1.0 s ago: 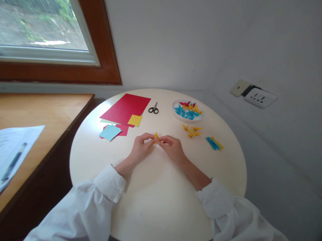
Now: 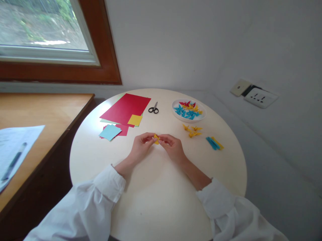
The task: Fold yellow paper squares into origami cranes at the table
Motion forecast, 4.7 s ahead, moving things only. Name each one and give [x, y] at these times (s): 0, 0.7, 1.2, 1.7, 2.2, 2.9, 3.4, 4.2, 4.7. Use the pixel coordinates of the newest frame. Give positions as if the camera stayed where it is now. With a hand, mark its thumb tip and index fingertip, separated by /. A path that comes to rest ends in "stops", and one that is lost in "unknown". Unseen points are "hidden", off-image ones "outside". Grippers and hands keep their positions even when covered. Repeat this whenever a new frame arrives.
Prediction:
left hand: [157, 139]/[158, 137] [157, 139]/[156, 138] [155, 138]/[154, 136] [157, 140]/[156, 138] [158, 141]/[157, 139] [160, 143]/[160, 148] [159, 141]/[158, 146] [156, 139]/[156, 138] [156, 139]/[158, 138]
right hand: [158, 140]/[156, 137] [160, 139]/[158, 140] [162, 137]/[159, 140] [162, 136]/[161, 139] [161, 139]/[161, 136] [162, 138]/[161, 140] [161, 139]/[161, 143] [160, 141]/[158, 136] [158, 142]/[156, 138]

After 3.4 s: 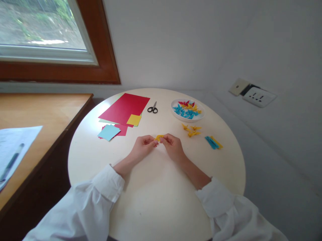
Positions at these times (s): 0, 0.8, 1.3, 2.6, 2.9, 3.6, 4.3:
left hand: [158, 141]/[157, 146] [155, 138]/[155, 137] [155, 138]/[157, 137] [158, 140]/[158, 139] [157, 139]/[156, 141] [156, 139]/[154, 138] [157, 139]/[159, 136]
right hand: [160, 138]/[160, 143] [159, 140]/[157, 136] [158, 141]/[156, 138] [160, 139]/[159, 138] [160, 139]/[158, 138] [159, 139]/[161, 138] [161, 138]/[158, 133]

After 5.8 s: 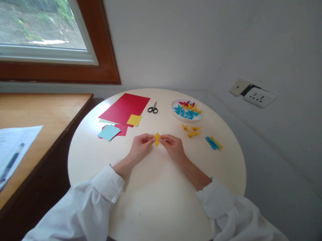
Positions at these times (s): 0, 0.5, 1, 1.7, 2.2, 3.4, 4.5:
partly folded yellow origami paper: [157, 139] [158, 138] [158, 139] [160, 142] [162, 145] stops
left hand: [156, 139]/[157, 141] [157, 139]/[157, 142] [157, 139]/[157, 143] [162, 144]/[160, 142] [162, 145]/[160, 144] [161, 144]/[158, 152] unknown
right hand: [159, 140]/[157, 138] [159, 139]/[159, 140] [160, 139]/[161, 143] [160, 137]/[162, 146] [159, 138]/[164, 148] [159, 139]/[162, 149] [155, 147]/[157, 151]

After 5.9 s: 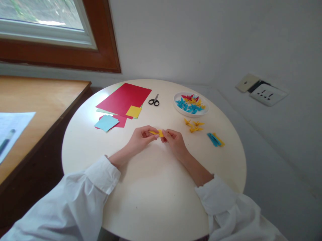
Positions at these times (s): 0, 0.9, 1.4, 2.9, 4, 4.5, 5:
left hand: [159, 136]/[159, 135] [159, 132]/[158, 132] [158, 133]/[157, 133] [157, 132]/[155, 134] [157, 133]/[150, 127] [160, 136]/[159, 135] [158, 135]/[156, 137]
right hand: [162, 130]/[163, 139] [159, 133]/[160, 132] [159, 133]/[160, 133] [159, 132]/[160, 132] [161, 133]/[165, 129] [159, 135]/[164, 131] [159, 135]/[162, 131]

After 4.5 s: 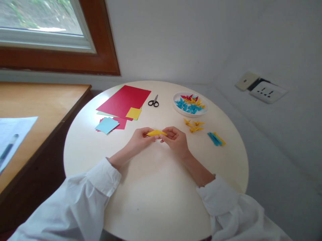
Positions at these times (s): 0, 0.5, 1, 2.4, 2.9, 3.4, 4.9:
left hand: [159, 137]/[159, 136] [157, 137]/[156, 138] [155, 134]/[155, 134] [156, 133]/[154, 130] [157, 135]/[155, 136] [158, 135]/[155, 136] [159, 136]/[158, 136]
right hand: [159, 136]/[164, 132] [158, 136]/[162, 132] [159, 135]/[158, 128] [157, 139]/[163, 133] [156, 140]/[159, 135] [156, 139]/[157, 138] [160, 135]/[160, 135]

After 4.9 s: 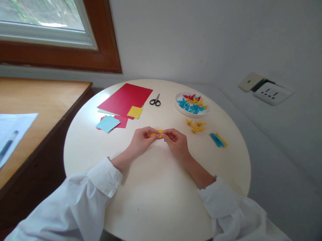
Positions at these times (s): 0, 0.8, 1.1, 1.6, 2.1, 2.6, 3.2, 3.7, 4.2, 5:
left hand: [161, 135]/[160, 136] [157, 135]/[159, 136] [157, 136]/[159, 136] [159, 135]/[160, 136] [157, 136]/[159, 137] [159, 137]/[159, 138] [163, 138]/[160, 133] [163, 137]/[161, 131] [163, 137]/[163, 139] [163, 137]/[162, 145]
right hand: [162, 134]/[162, 135] [162, 135]/[162, 135] [162, 135]/[162, 135] [161, 135]/[162, 135] [161, 134]/[165, 132] [162, 132]/[166, 134] [164, 131]/[171, 142] [164, 131]/[171, 142] [163, 132]/[168, 143] [162, 134]/[163, 141]

